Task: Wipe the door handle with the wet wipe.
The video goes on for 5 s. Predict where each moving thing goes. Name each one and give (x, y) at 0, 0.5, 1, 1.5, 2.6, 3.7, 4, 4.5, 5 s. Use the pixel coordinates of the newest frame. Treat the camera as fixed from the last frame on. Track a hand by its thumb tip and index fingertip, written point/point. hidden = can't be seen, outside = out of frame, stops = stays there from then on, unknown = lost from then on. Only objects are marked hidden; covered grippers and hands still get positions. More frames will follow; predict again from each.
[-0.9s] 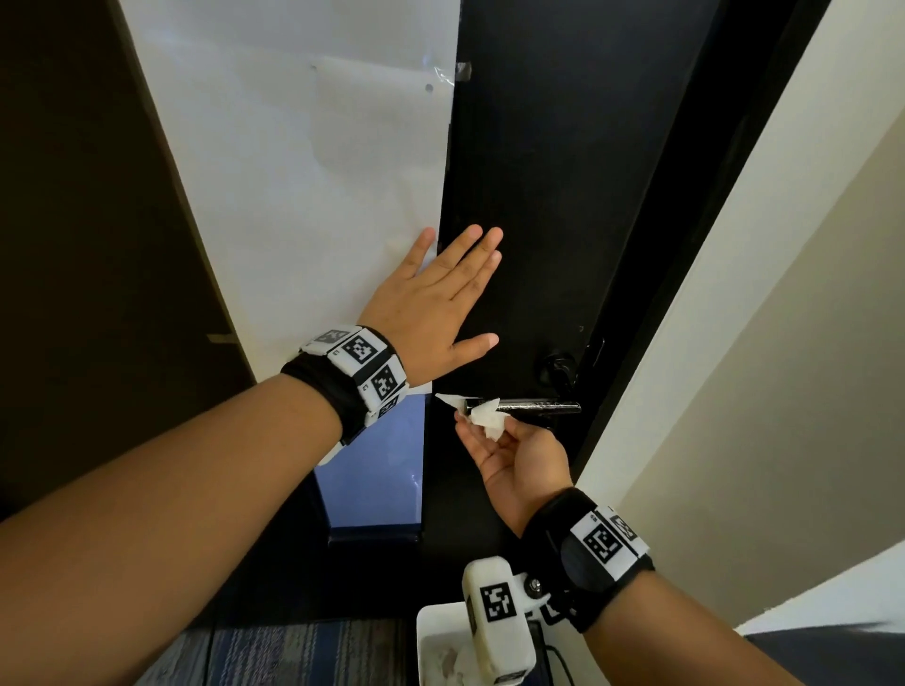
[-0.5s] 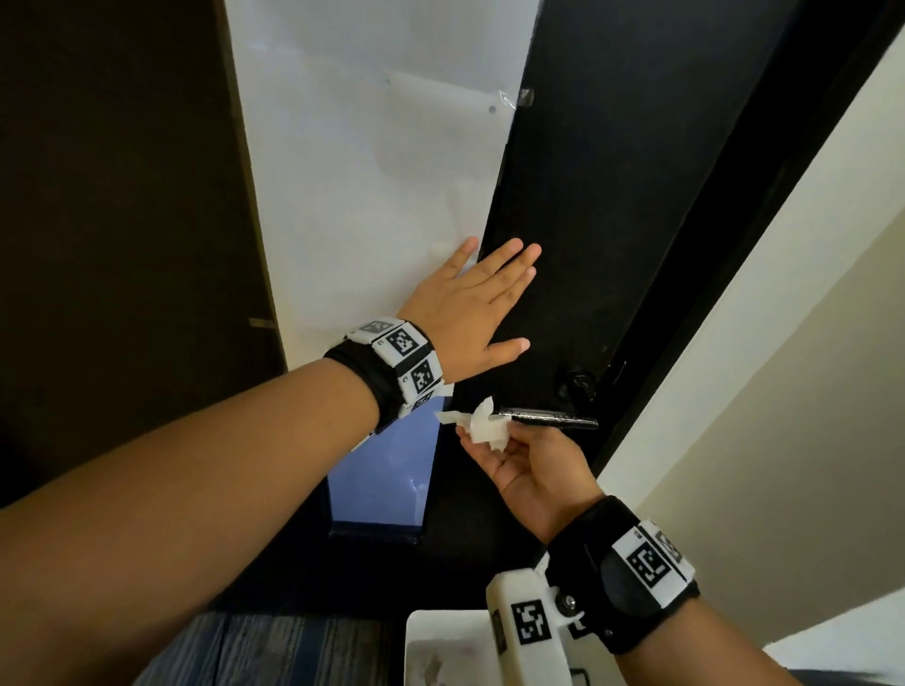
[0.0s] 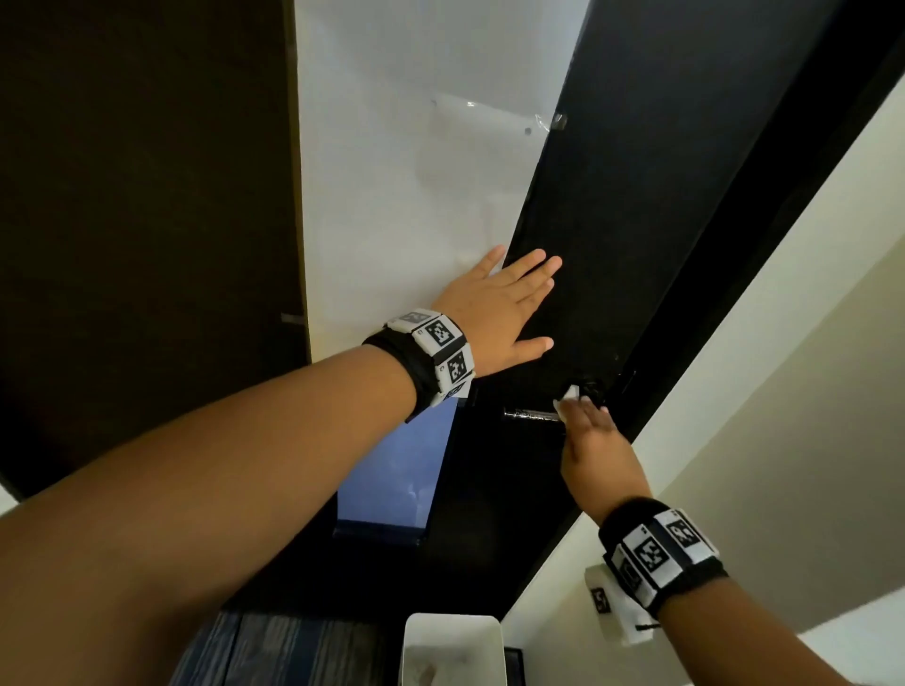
white wet wipe: (568, 396) (490, 408) (497, 422) (618, 392) (598, 451) (598, 401) (568, 407) (526, 405) (512, 409)
right hand: (580, 439)/(560, 401) (501, 447)/(494, 410) (527, 469)/(521, 452) (640, 414)/(618, 381) (612, 457)/(596, 445) (621, 415)/(598, 389) (585, 439)/(567, 401) (522, 448)/(522, 405) (504, 459)/(511, 411)

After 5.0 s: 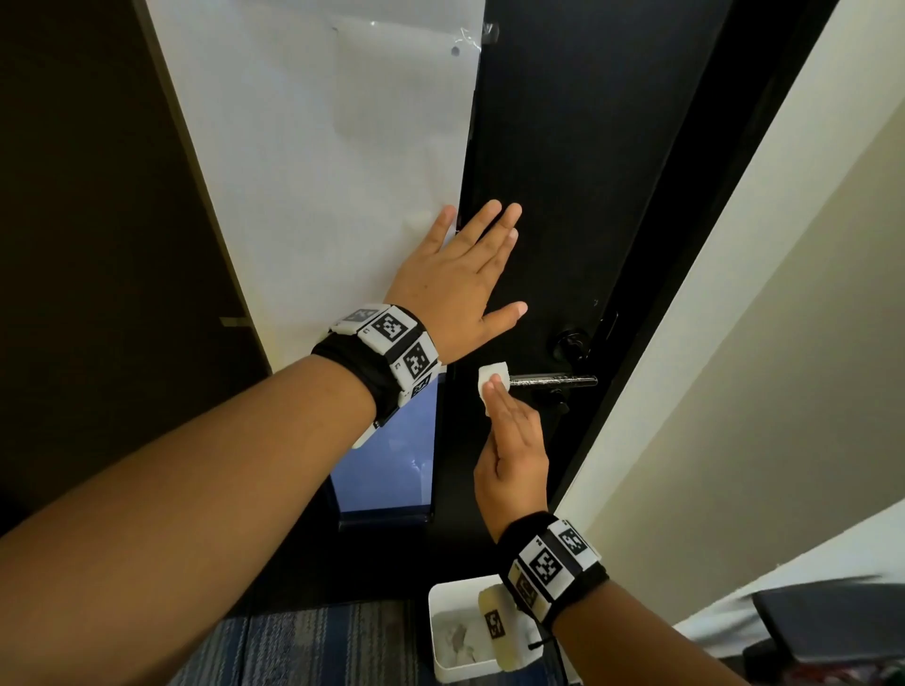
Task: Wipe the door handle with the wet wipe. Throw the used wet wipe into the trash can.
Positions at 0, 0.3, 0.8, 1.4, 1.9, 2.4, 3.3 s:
white wet wipe: (493, 378) (455, 407) (473, 390) (521, 417) (520, 503) (485, 595) (468, 624)
left hand: (523, 300)/(513, 227) (522, 302)/(512, 227) (523, 302)/(512, 227) (521, 364)/(514, 330) (499, 476)/(496, 473) (463, 584)/(455, 598) (449, 616)/(445, 618)
right hand: (493, 432)/(493, 381) (475, 443)/(460, 403) (490, 406)/(491, 389) (548, 417)/(522, 397) (520, 486)/(512, 476) (484, 581)/(475, 582) (474, 614)/(468, 612)

